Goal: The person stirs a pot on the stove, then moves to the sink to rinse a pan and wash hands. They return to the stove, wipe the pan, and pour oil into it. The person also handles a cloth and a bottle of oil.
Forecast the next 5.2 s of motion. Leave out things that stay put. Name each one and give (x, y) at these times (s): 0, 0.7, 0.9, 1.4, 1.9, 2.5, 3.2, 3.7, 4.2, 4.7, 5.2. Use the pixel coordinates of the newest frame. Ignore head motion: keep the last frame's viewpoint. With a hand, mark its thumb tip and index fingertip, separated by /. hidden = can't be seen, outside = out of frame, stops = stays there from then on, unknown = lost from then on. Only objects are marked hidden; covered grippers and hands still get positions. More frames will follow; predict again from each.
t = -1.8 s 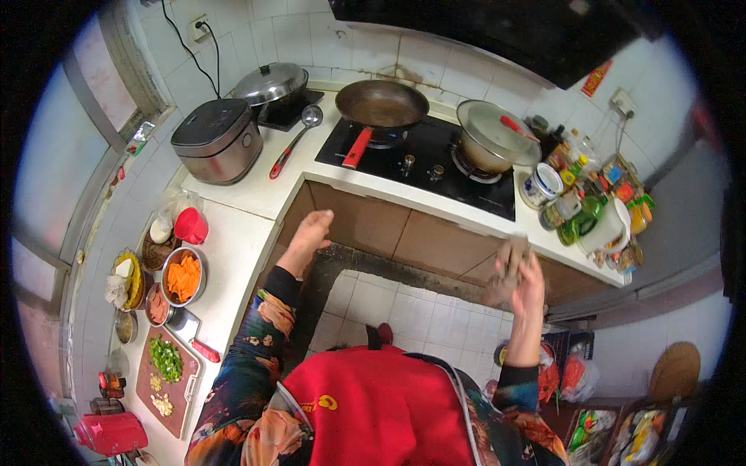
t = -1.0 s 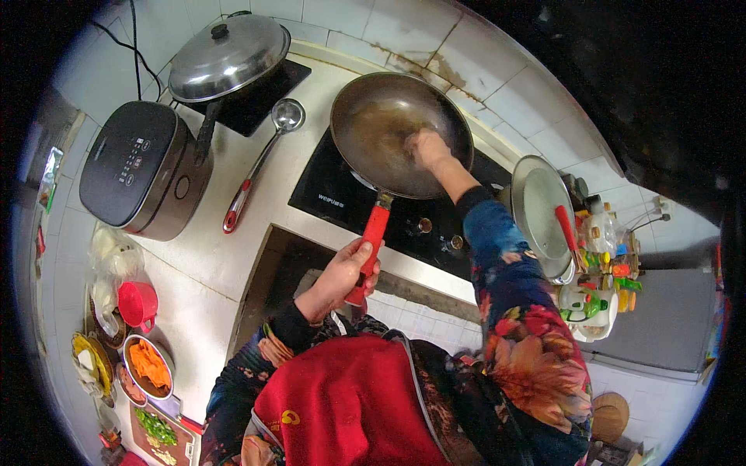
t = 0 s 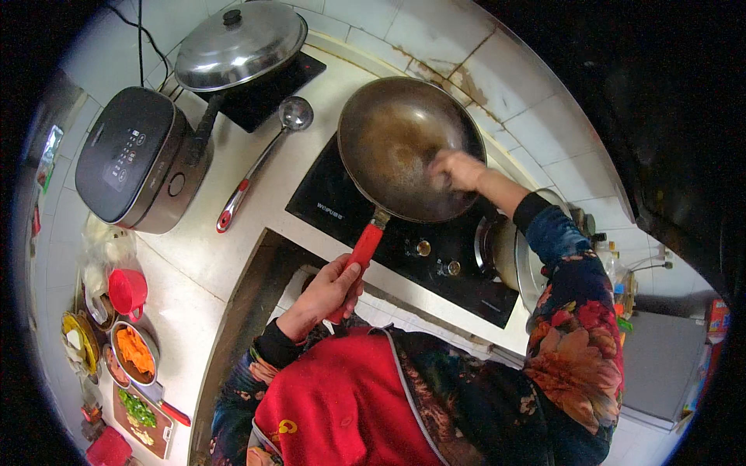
brown cleaning cloth: (439, 170) (453, 113) (388, 87) (242, 353) (215, 443) hidden hidden outside outside outside outside
wok with red handle: (410, 149) (405, 149) (413, 165) stops
left hand: (358, 263)/(368, 267) (346, 250)/(342, 243) (325, 248)/(291, 205) (246, 411)/(248, 409) outside outside/(211, 463) outside outside outside outside outside
right hand: (445, 177)/(434, 171) (473, 125)/(459, 106) (410, 155)/(395, 101) (309, 393)/(283, 398) (311, 332)/(309, 323) (283, 369)/(283, 358) (264, 419)/(260, 413) (241, 431)/(239, 426) (205, 458)/(205, 454) outside outside

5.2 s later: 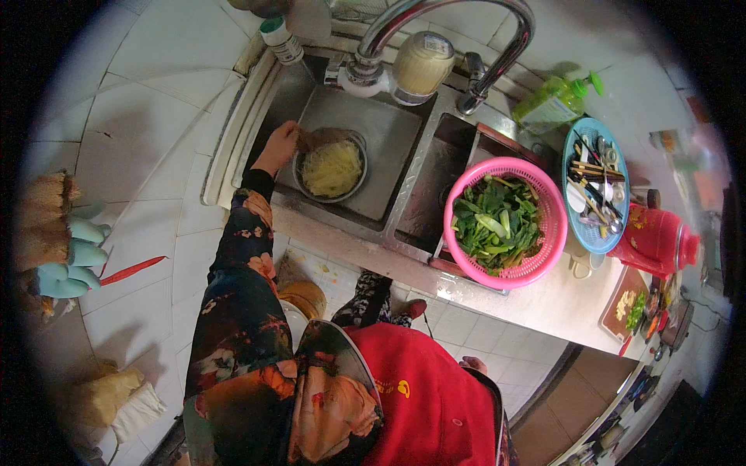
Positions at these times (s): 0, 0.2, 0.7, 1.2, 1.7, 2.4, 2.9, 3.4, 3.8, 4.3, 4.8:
brown cleaning cloth: (319, 139) (314, 131) (367, 119) (435, 145) (435, 145) hidden hidden hidden hidden hidden hidden
left hand: (298, 129)/(302, 130) (292, 109)/(289, 107) (367, 98)/(372, 90) (406, 166)/(398, 177) (470, 216)/(487, 199) (526, 396)/(520, 388) (549, 402)/(547, 397) (570, 397)/(574, 403) (582, 391)/(585, 389) (617, 398)/(625, 393) (643, 389)/(637, 390)
right hand: (462, 363)/(463, 359) (454, 363)/(457, 358) (451, 360)/(450, 357) (443, 371)/(443, 368) (441, 380)/(442, 375) (447, 397)/(441, 400) (445, 406)/(441, 406) (507, 409)/(508, 405) (485, 416)/(481, 415) (544, 420)/(544, 417) outside/(554, 465)

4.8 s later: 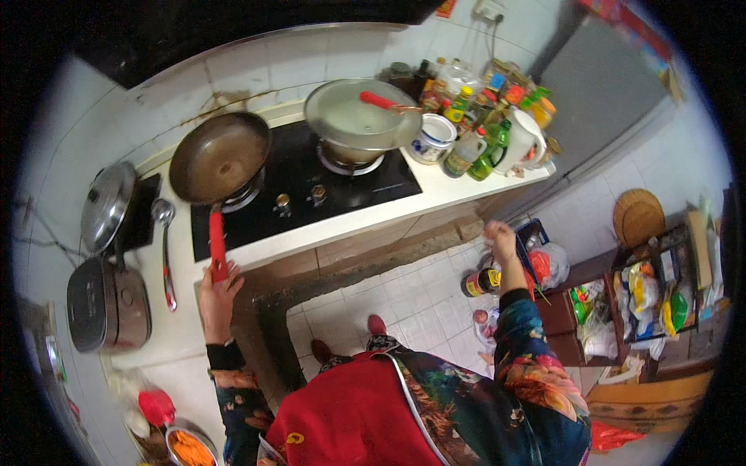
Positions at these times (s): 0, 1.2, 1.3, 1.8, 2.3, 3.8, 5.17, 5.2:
green oil bottle: (490, 151) (520, 157) (532, 156) (546, 159) (559, 181) (488, 121) (295, 90) (295, 90)
left hand: (204, 267)/(222, 257) (150, 210)/(116, 186) (149, 137)/(118, 91) unknown
right hand: (492, 230)/(491, 233) (533, 151)/(532, 151) (545, 148)/(543, 152) (573, 154)/(568, 163) (572, 177)/(570, 186) (529, 99)/(517, 99) (260, 77)/(278, 75) (259, 78)/(277, 76)

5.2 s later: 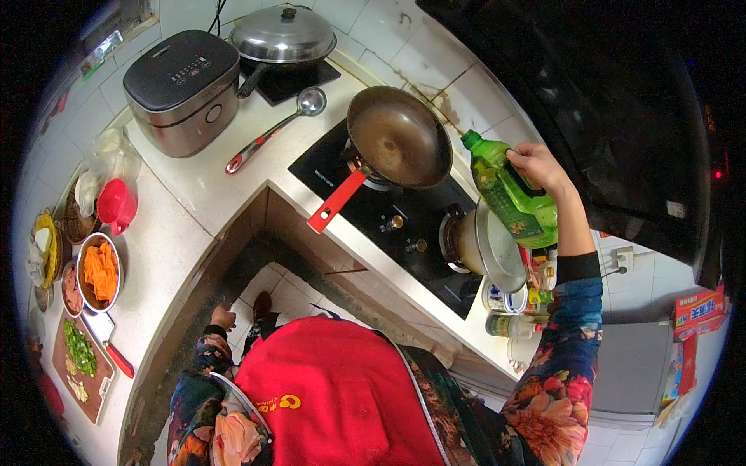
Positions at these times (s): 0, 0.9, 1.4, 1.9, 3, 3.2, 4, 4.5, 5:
green oil bottle: (514, 193) (518, 194) (517, 194) (529, 155) (585, 232) (610, 294) (528, 349) (523, 334) hidden
left hand: (232, 316)/(230, 308) (231, 320)/(230, 314) (232, 320)/(233, 319) (229, 319)/(231, 320) (222, 318)/(220, 317) (221, 305)/(219, 303) (276, 304)/(269, 305) (255, 339)/(252, 340) (255, 360)/(254, 356)
right hand: (509, 154)/(515, 168) (511, 157)/(518, 165) (511, 155)/(518, 165) (562, 126)/(561, 140) (637, 232)/(626, 236) (647, 299)/(636, 298) (540, 359)/(537, 355) (535, 354)/(532, 355) (518, 279)/(514, 287)

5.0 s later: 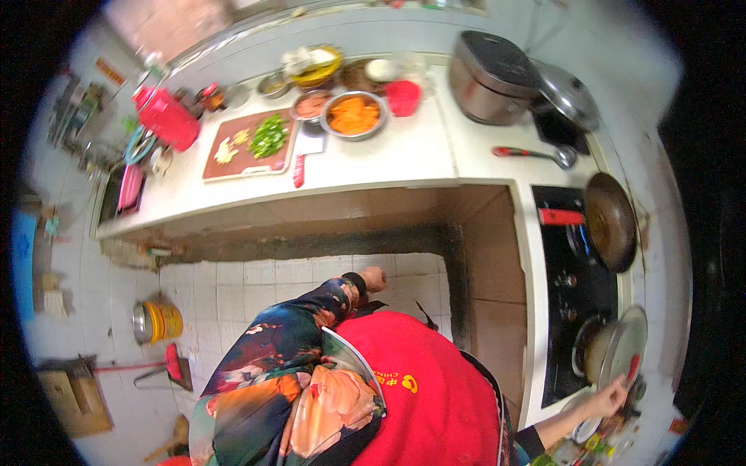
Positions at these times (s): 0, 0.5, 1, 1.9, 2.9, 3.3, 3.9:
pinch of chopped ginger: (241, 137) (241, 137) (241, 137) (243, 140) (216, 177) (205, 186) (211, 177)
left hand: (380, 286)/(379, 284) (283, 288)/(286, 289) (262, 245)/(265, 246) (214, 199)/(219, 198) (230, 175)/(234, 172) (210, 182)/(216, 179) (214, 172)/(222, 169)
right hand: (620, 376)/(611, 385) (394, 240)/(395, 238) (320, 185)/(321, 183) (247, 147)/(257, 136) (225, 169)/(224, 165) (225, 166)/(240, 153) (233, 165)/(234, 157)

